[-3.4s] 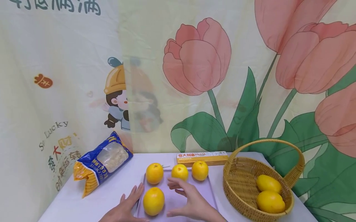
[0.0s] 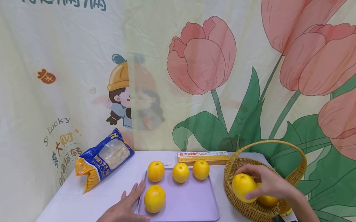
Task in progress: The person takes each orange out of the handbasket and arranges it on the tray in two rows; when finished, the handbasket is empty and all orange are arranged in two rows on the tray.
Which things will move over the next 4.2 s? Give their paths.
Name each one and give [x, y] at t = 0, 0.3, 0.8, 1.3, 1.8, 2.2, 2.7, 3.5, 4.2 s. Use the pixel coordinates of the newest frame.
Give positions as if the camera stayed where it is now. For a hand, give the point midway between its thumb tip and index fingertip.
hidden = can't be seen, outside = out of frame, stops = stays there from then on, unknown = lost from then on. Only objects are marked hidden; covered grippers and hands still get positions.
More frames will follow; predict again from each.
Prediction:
orange: [245, 188] [233, 193] [205, 200] [185, 202] [182, 201] stops
right hand: [240, 185] [229, 190] [200, 197] [181, 199] [178, 199] [178, 198] [181, 197] [212, 194] [250, 175]

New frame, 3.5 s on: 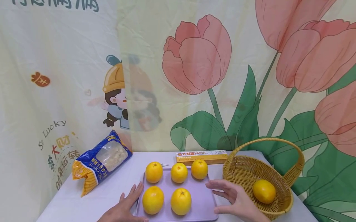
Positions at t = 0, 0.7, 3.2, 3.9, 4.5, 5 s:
orange: [264, 191] [264, 191] hidden [244, 180] [241, 179] [238, 181]
right hand: [211, 194] [248, 173] unknown

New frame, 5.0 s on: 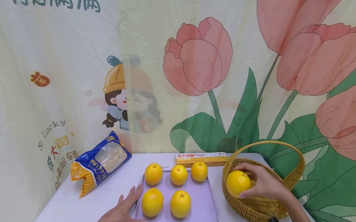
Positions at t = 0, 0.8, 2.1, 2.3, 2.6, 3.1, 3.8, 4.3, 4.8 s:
orange: [239, 184] [213, 194] [207, 200] [207, 199] [207, 199] [207, 193] [208, 189] [207, 192] [205, 196]
left hand: [146, 205] [146, 206] [146, 206] [146, 206] [145, 207] [138, 192] [138, 193] [141, 206] [142, 208]
right hand: [235, 182] [208, 194] [201, 199] [201, 198] [201, 197] [200, 176] [204, 184] [204, 188] [203, 195]

